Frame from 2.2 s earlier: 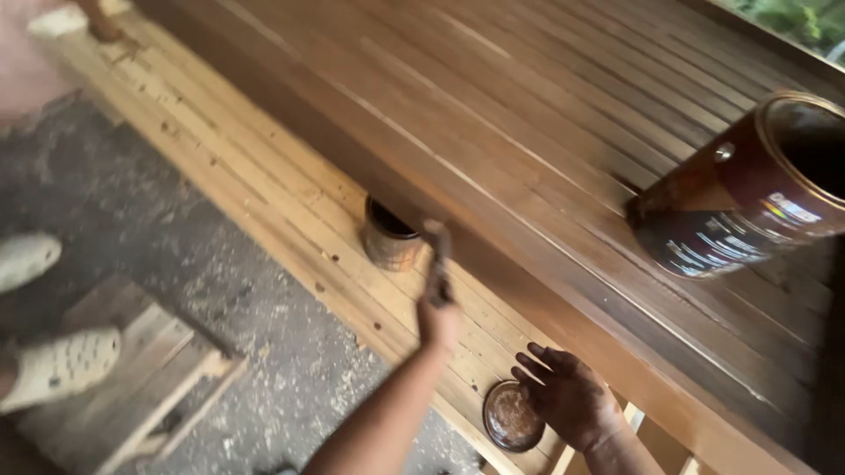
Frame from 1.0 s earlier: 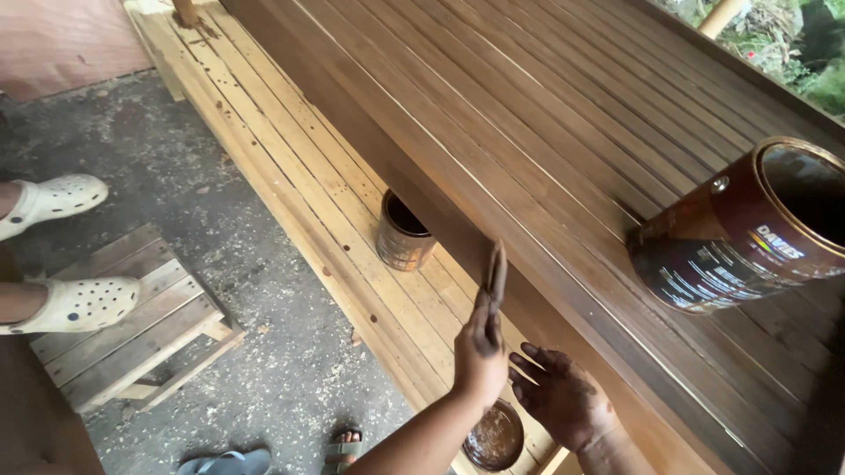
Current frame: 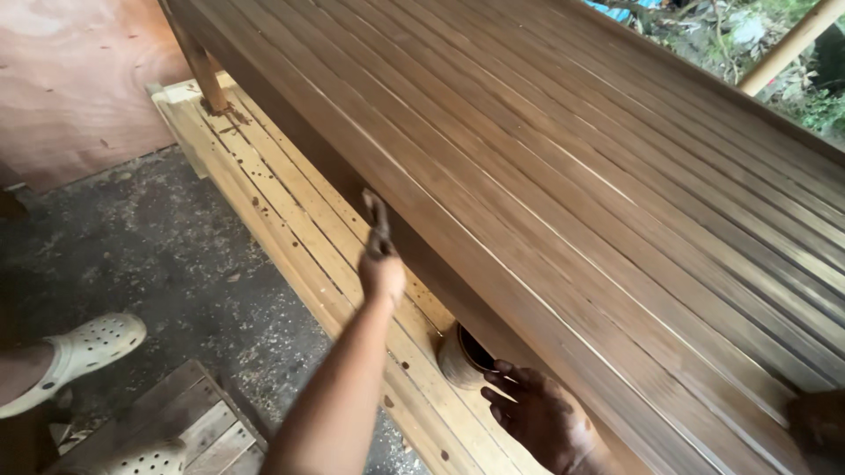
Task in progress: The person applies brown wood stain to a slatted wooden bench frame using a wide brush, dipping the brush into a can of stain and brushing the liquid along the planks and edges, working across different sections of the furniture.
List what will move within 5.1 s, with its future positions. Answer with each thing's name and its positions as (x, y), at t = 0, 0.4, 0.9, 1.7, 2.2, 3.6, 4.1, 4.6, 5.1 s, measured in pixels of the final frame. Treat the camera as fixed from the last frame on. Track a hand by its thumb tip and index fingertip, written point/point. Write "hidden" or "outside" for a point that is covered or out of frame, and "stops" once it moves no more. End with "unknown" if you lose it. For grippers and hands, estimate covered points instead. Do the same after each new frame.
wide paint brush: (379, 224) (415, 269) (361, 216) (470, 340) (434, 308) (534, 379) outside (419, 311) (430, 294)
left hand: (390, 248)/(392, 230) (421, 291)/(414, 266) (370, 221)/(368, 208) (483, 356)/(468, 332) (441, 318)/(434, 291) (541, 417)/(532, 385) outside (411, 325)/(422, 310) (437, 313)/(435, 282)
right hand: (540, 372)/(509, 372) (531, 371)/(497, 369) (532, 451)/(516, 436) outside outside/(550, 465) outside outside outside/(593, 450) outside/(582, 461)

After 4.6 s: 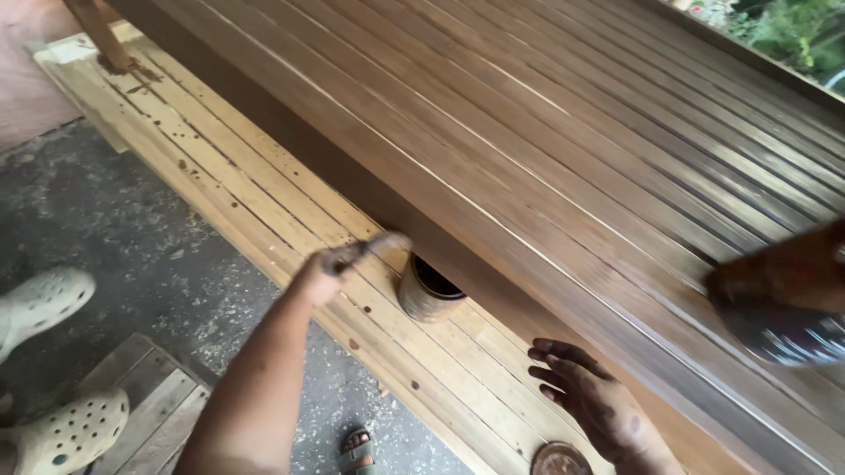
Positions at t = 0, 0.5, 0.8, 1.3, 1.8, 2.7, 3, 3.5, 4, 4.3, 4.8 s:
wide paint brush: (364, 249) (372, 229) (454, 300) (557, 392) (342, 247) outside (544, 397) (629, 468) outside (507, 355) outside
left hand: (358, 264)/(368, 249) (382, 247)/(376, 216) (461, 318)/(455, 289) (535, 415)/(539, 403) (352, 262)/(350, 241) outside (545, 417)/(550, 392) outside/(633, 463) outside (515, 395)/(516, 365) outside
right hand: (565, 364)/(540, 347) (556, 373)/(529, 357) (585, 415)/(556, 396) (603, 446)/(573, 421) (575, 441)/(554, 417) outside outside outside outside outside outside

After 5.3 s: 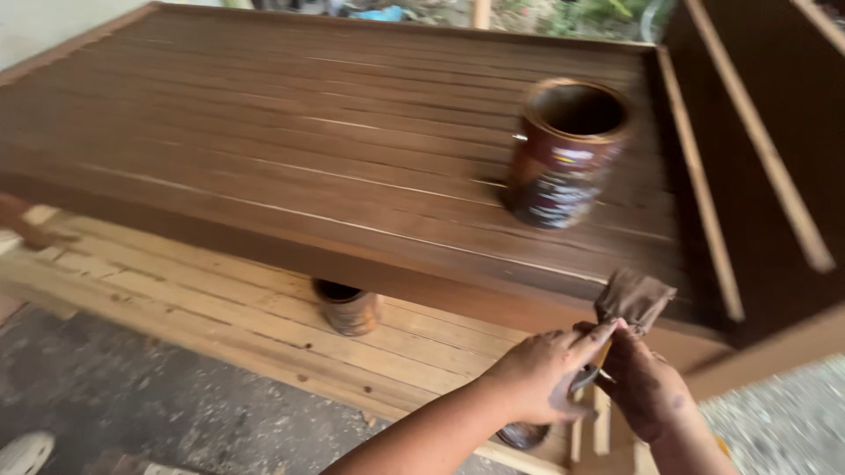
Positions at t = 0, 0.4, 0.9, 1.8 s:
wide paint brush: (623, 321) (511, 256) (397, 199) (219, 254)
left hand: (596, 418)/(613, 316) (497, 303)/(501, 253) (377, 242)/(366, 203) (233, 266)/(218, 254)
right hand: (625, 330)/(595, 330) (529, 267)/(506, 269) (398, 226)/(395, 228) (264, 240)/(262, 245)

